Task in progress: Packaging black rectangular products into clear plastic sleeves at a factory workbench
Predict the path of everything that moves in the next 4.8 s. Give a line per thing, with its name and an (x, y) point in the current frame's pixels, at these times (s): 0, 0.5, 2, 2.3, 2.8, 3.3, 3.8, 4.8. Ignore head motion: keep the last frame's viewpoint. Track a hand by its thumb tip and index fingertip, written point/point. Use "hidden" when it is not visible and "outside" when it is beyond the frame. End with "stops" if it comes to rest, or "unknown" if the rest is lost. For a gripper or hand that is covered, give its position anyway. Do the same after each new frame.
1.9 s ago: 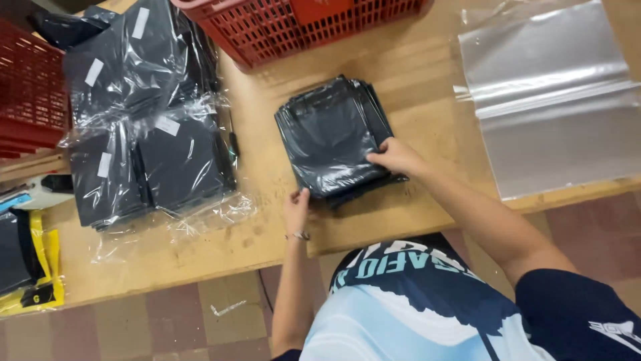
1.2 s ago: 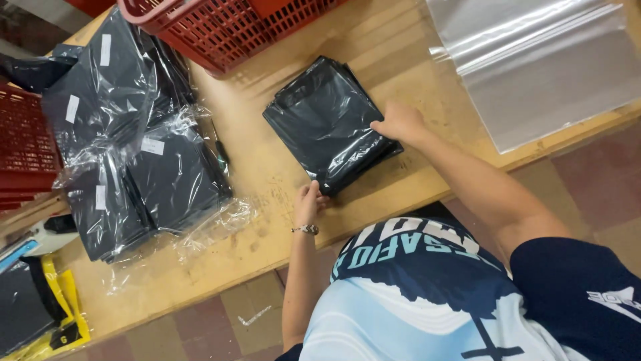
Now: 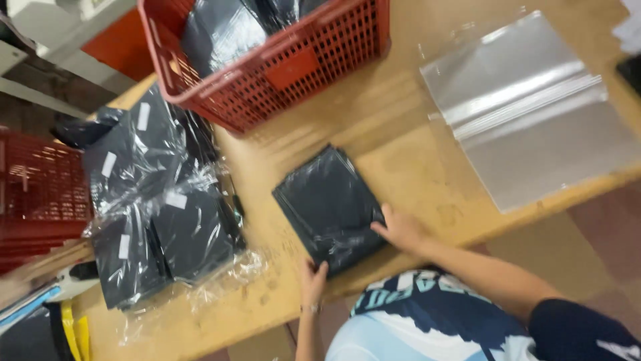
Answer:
stack of folded black bags: (330, 209) (352, 206) (352, 206) (352, 206) (337, 221) (337, 215) (349, 210) (345, 192)
folded black bag bundle: (295, 8) (295, 8) (324, 142) (332, 204) (331, 206) (329, 208) hidden hidden
clear plastic sleeve: (526, 110) (526, 110) (526, 110) (526, 110) (526, 110) (526, 110) (526, 110) (512, 118)
left hand: (324, 262)/(317, 264) (285, 96)/(285, 91) (336, 185)/(340, 182) (356, 262)/(353, 253) (326, 282)/(320, 274) (320, 277)/(312, 272) (319, 239)/(300, 232) (457, 95)/(453, 78)
right hand: (372, 225)/(386, 216) outside (349, 115)/(341, 110) (337, 187)/(340, 165) (339, 176)/(344, 164) (343, 182)/(352, 165) (417, 175)/(416, 179) (539, 22)/(540, 23)

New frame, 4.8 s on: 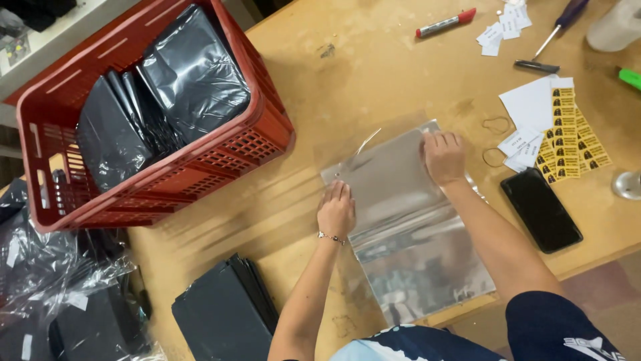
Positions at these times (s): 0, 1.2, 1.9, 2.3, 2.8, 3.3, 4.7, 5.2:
clear plastic sleeve: (411, 221) (420, 219) (418, 222) (417, 220) (383, 257) (272, 305) (224, 276) (235, 281)
left hand: (353, 201)/(348, 184) (345, 184)/(350, 178) (334, 187)/(335, 182) (333, 188)/(328, 182) (274, 235)/(275, 230) (183, 291)/(181, 290) outside (227, 359)/(225, 356)
right hand: (424, 138)/(426, 138) (379, 208)/(389, 212) (347, 190)/(341, 177) (334, 185)/(333, 178) (339, 202)/(331, 199) (308, 310)/(307, 303) (223, 295)/(210, 274) (236, 353)/(239, 349)

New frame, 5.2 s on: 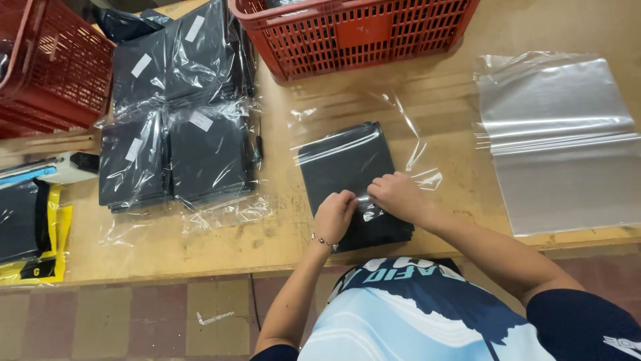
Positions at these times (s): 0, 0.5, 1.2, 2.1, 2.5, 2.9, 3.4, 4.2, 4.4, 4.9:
clear plastic sleeve: (361, 150) (338, 152) (336, 133) (338, 116) (348, 108) (347, 100) (347, 107) (347, 121) stops
left hand: (358, 200)/(354, 200) (322, 207)/(319, 207) (277, 155)/(274, 160) (305, 164)/(303, 167) (315, 169)/(314, 163) (298, 146)/(309, 151) (311, 153)/(307, 165) (311, 174)/(303, 175) (312, 174)/(307, 171) (299, 169)/(304, 179)
right hand: (370, 197)/(375, 193) (387, 181)/(390, 181) (388, 99)/(401, 97) (380, 133)/(384, 133) (391, 146)/(389, 147) (388, 134)/(393, 141) (383, 136)/(398, 144) (386, 149)/(380, 140) (387, 157)/(374, 149) (393, 149)/(394, 160)

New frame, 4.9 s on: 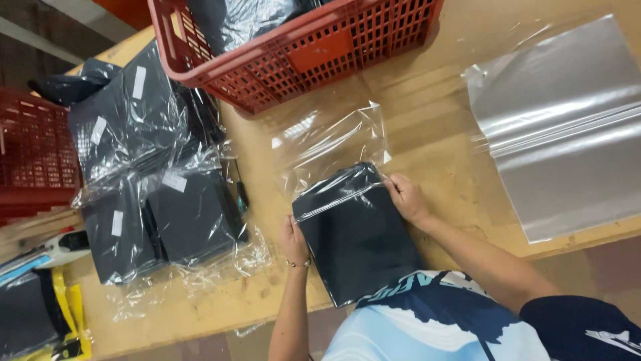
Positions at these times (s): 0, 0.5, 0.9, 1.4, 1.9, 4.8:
stack of folded black bags: (355, 235) (355, 240) (356, 239) (353, 242) (351, 244) (351, 180)
clear plastic sleeve: (330, 152) (328, 162) (332, 162) (335, 171) (329, 181) (367, 190)
left hand: (291, 217)/(299, 224) (308, 228)/(301, 229) (307, 231)/(306, 214) (316, 244)/(318, 239) (297, 246)/(298, 246) (396, 266)/(380, 259)
right hand: (385, 181)/(389, 191) (380, 197)/(365, 190) (368, 195)/(359, 193) (379, 202)/(370, 203) (393, 198)/(395, 193) outside

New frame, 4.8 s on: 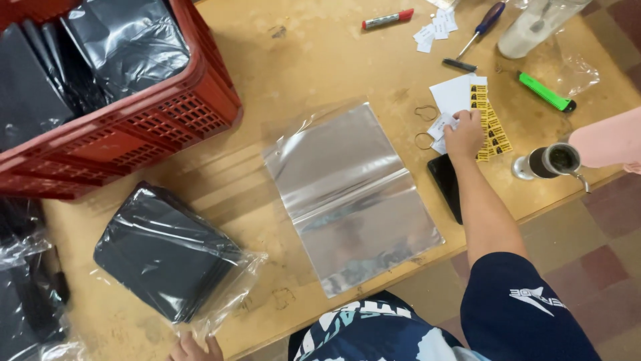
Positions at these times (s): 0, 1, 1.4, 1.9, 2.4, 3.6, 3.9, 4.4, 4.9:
stack of folded black bags: (165, 251) (165, 251) (165, 251) (168, 251) (140, 300) outside outside outside outside
clear plastic sleeve: (178, 261) (71, 346) (130, 303) (121, 316) outside outside outside outside outside
small white paper label: (444, 126) (191, 253) (159, 207) (159, 208) (133, 254) outside outside outside outside
left hand: (208, 333)/(188, 330) (207, 335)/(202, 344) (209, 338)/(208, 339) (145, 307)/(148, 305) outside/(100, 360) outside outside (229, 243)/(229, 242) (284, 173)/(280, 158)
right hand: (448, 126)/(455, 118) (187, 261)/(186, 248) (257, 272)/(245, 249) (187, 225)/(197, 223) (178, 298)/(185, 287) (22, 326)/(34, 291) (208, 243)/(207, 236) (353, 131)/(363, 116) (352, 128)/(353, 119)

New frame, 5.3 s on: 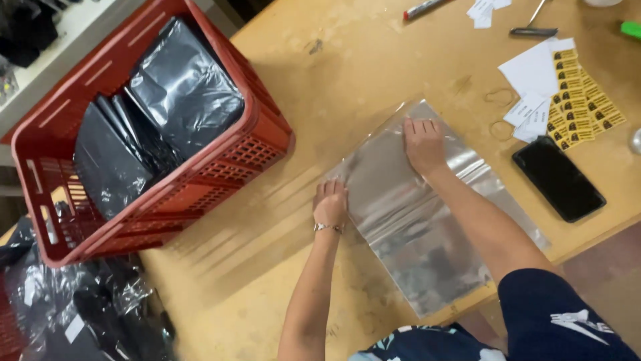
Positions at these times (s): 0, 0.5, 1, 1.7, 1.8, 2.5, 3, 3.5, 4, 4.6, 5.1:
clear plastic sleeve: (436, 209) (388, 213) (361, 215) (372, 212) (347, 233) (217, 345) outside outside stops
folded black bag bundle: (185, 88) (185, 88) (185, 88) (185, 88) (185, 88) (185, 88) (180, 97) (183, 95) (181, 95) (181, 97) (177, 103)
left hand: (348, 191)/(342, 185) (340, 187)/(338, 176) (340, 190)/(345, 182) (335, 187)/(332, 180) (318, 198)/(314, 195) (203, 302)/(200, 304) (189, 310)/(194, 316) (213, 294)/(181, 292) (146, 299)/(128, 298) (205, 330)/(199, 327) (212, 337)/(207, 337)
right hand: (406, 127)/(407, 120) (367, 214)/(364, 215) (353, 205)/(351, 204) (363, 150)/(354, 164) (374, 144)/(359, 173) (207, 181)/(202, 168) (206, 113)/(224, 76) (200, 115)/(235, 100) (198, 113)/(235, 90) (199, 110)/(234, 98) (181, 112)/(223, 92)

